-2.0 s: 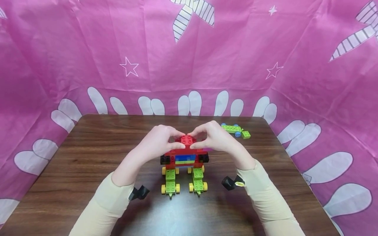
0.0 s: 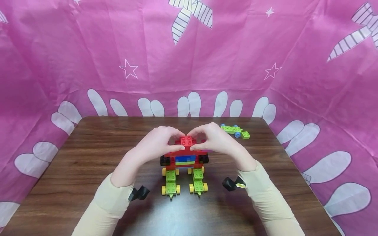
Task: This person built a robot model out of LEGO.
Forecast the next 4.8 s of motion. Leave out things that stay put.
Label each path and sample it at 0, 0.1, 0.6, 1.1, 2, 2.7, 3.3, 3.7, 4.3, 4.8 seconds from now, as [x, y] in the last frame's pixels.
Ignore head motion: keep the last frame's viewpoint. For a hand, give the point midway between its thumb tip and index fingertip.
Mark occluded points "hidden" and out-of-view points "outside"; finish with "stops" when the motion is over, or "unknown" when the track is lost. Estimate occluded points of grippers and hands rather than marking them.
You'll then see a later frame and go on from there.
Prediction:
right hand: [192, 145] [192, 144] [206, 129] [236, 119] [252, 130] [250, 134] [249, 135] [250, 137] [251, 138] [254, 131]

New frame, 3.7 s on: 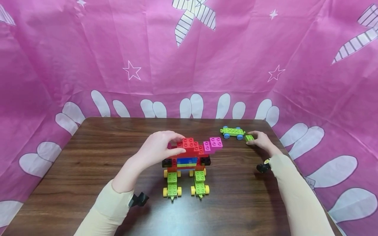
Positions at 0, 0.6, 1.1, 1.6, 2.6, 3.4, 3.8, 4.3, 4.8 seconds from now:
lime green square brick: [249, 138] [250, 139] [253, 132] [237, 123] [192, 133] [187, 139] stops
right hand: [253, 139] [254, 140] [257, 133] [239, 123] [192, 134] [189, 141] stops

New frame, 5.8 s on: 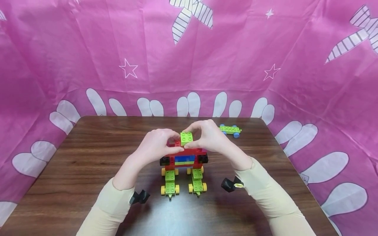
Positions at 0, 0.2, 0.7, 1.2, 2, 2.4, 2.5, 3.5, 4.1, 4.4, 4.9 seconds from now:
right hand: [187, 141] [186, 141] [186, 141] [187, 140] [228, 108] [234, 116] [235, 117] [235, 127] stops

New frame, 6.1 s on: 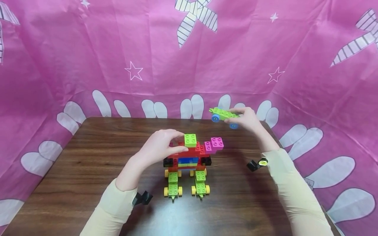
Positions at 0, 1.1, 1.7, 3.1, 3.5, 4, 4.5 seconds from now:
green car base with blue wheels: [226, 115] [197, 125] [192, 133] [190, 134] [191, 135] [190, 135] hidden
left hand: [190, 144] [177, 129] [184, 124] [192, 134] stops
right hand: [231, 115] [200, 126] [195, 134] [193, 136] stops

